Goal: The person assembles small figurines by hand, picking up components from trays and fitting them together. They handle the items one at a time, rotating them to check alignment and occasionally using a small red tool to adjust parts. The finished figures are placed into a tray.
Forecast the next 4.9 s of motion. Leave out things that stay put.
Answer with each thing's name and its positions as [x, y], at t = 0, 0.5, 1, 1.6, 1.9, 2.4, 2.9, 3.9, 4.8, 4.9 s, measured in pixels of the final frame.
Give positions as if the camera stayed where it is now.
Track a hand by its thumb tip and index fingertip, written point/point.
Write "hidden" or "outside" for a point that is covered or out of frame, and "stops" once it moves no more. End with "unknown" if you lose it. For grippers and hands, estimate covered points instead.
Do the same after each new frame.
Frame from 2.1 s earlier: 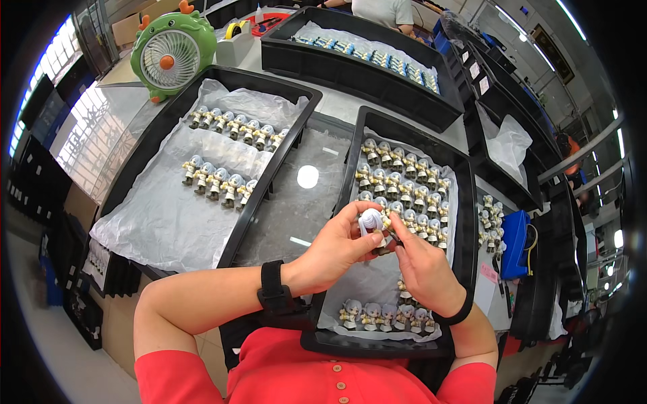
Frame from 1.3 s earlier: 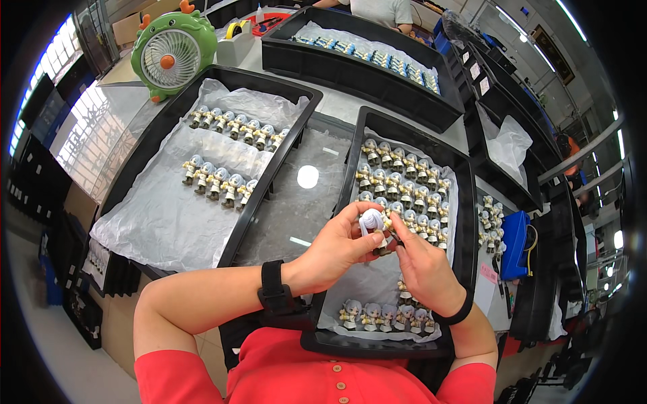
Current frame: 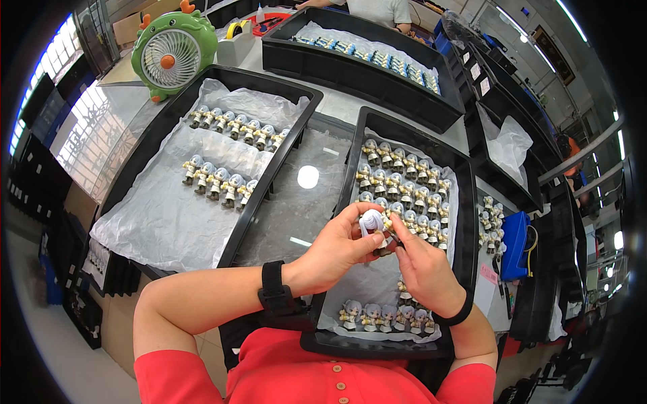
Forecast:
thin red tool: [397, 242] [398, 243] [398, 242] [452, 255] [475, 261] hidden hidden hidden hidden hidden
left hand: [382, 234]/[380, 212] [382, 235]/[381, 212] [381, 234]/[381, 212] [380, 233]/[382, 212] [378, 231]/[381, 208] [369, 211]/[381, 202] [375, 215]/[386, 203] [376, 232]/[386, 208] [377, 226]/[388, 208] [377, 226]/[386, 208]
right hand: [400, 251]/[397, 213] [401, 251]/[396, 212] [400, 251]/[397, 212] [404, 252]/[397, 220] [492, 205]/[492, 179] [464, 241]/[466, 227] [455, 224]/[462, 187] [377, 258]/[398, 206] [372, 262]/[399, 199] [373, 262]/[396, 201]

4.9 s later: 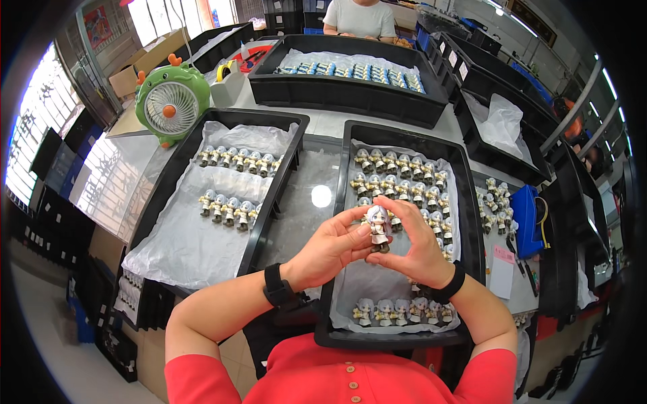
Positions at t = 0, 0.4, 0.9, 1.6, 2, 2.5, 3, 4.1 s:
white-haired figurine: [379, 228] [378, 227] [378, 227] [380, 226] [377, 226] [362, 230] [348, 192] [204, 191]
left hand: [366, 224]/[378, 208] [365, 222]/[375, 211] [364, 221]/[373, 211] [368, 225]/[376, 207] [372, 228]/[377, 204] [357, 221]/[388, 211] [353, 179]/[361, 176] [208, 190]/[196, 191]
right hand: [373, 259]/[381, 199] [372, 260]/[380, 201] [373, 260]/[381, 201] [374, 255]/[383, 201] [379, 246]/[381, 206] [367, 266]/[390, 204] [424, 227]/[465, 172] [418, 230]/[425, 196]

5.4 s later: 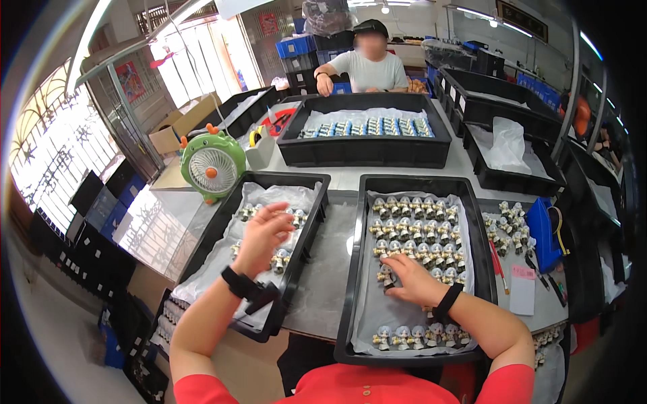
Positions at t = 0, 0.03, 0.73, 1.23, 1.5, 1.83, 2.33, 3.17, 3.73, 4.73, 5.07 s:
white-haired figurine: [386, 277] [387, 276] [390, 270] [385, 256] [387, 255] [388, 255] [387, 258] [386, 257] [395, 250] [387, 256] [388, 257]
left hand: [285, 218]/[286, 207] [299, 223]/[299, 210] [380, 262]/[383, 249] [374, 255]/[377, 237] [382, 261]/[384, 236] [384, 266]/[380, 236] [378, 263]/[379, 241] [377, 260]/[379, 241] [384, 256]/[386, 238] [379, 260]/[378, 242] [381, 265]/[378, 244]
right hand: [389, 293]/[384, 261] [390, 294]/[385, 261] [395, 287]/[392, 255] [387, 276]/[388, 237] [394, 275]/[394, 237] [388, 276]/[390, 237] [387, 279]/[389, 237] [385, 280]/[391, 234] [397, 276]/[398, 229] [387, 281]/[393, 232] [388, 281]/[392, 235]

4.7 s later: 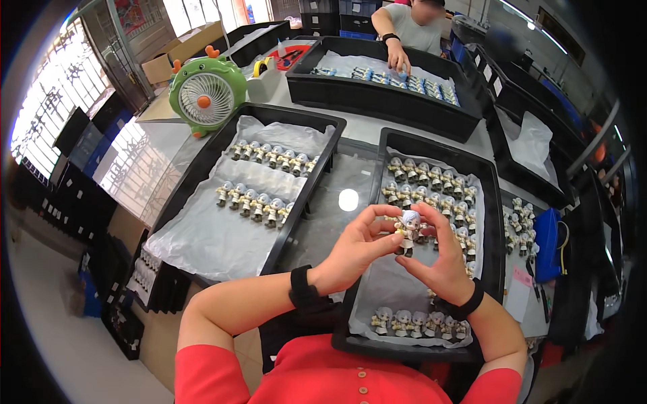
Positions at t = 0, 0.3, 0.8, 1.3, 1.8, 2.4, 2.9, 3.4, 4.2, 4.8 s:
left hand: [401, 237]/[400, 214] [402, 243]/[401, 216] [402, 244]/[399, 217] [401, 245]/[398, 220] [394, 224]/[395, 219] [393, 225]/[394, 220] [394, 224]/[394, 216] [394, 228]/[401, 213] [395, 227]/[419, 223] [393, 222]/[418, 225]

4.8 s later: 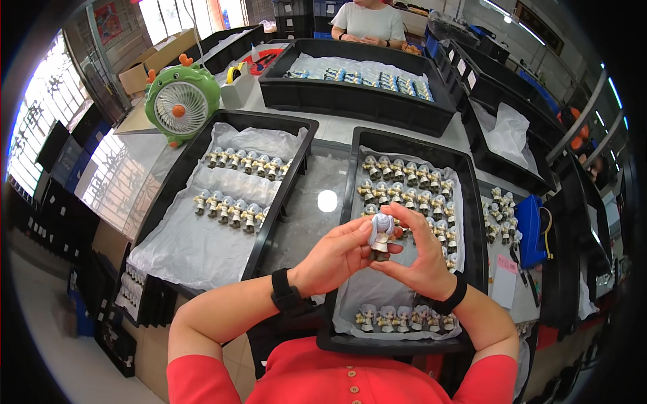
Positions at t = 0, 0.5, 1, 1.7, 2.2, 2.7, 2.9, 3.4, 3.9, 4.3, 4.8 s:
left hand: [367, 218]/[394, 219] [370, 221]/[394, 219] [366, 219]/[382, 211] [367, 223]/[376, 211] [373, 231]/[380, 214] [377, 233]/[384, 217] [378, 232]/[385, 216] [375, 235]/[382, 218] [376, 229]/[375, 213] [378, 223]/[380, 206] [366, 215]/[375, 209]

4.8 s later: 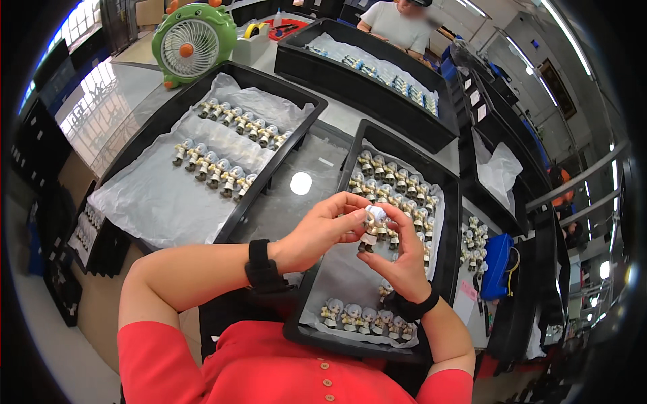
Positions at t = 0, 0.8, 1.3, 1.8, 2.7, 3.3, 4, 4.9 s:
white-haired figurine: [372, 228] [377, 229] [364, 245] [371, 241] [365, 237] [363, 205] [180, 142] [181, 141]
left hand: [365, 211]/[373, 208] [371, 217]/[378, 207] [370, 220]/[387, 228] [384, 256]/[395, 231] [361, 211]/[385, 218] [373, 187]/[371, 190] [183, 135]/[183, 121] [178, 136]/[184, 131]
right hand: [364, 256]/[385, 208] [369, 256]/[399, 209] [358, 266]/[398, 215] [378, 251]/[402, 214] [357, 266]/[382, 214] [378, 253]/[387, 237] [384, 249]/[387, 239] [378, 250]/[378, 243]

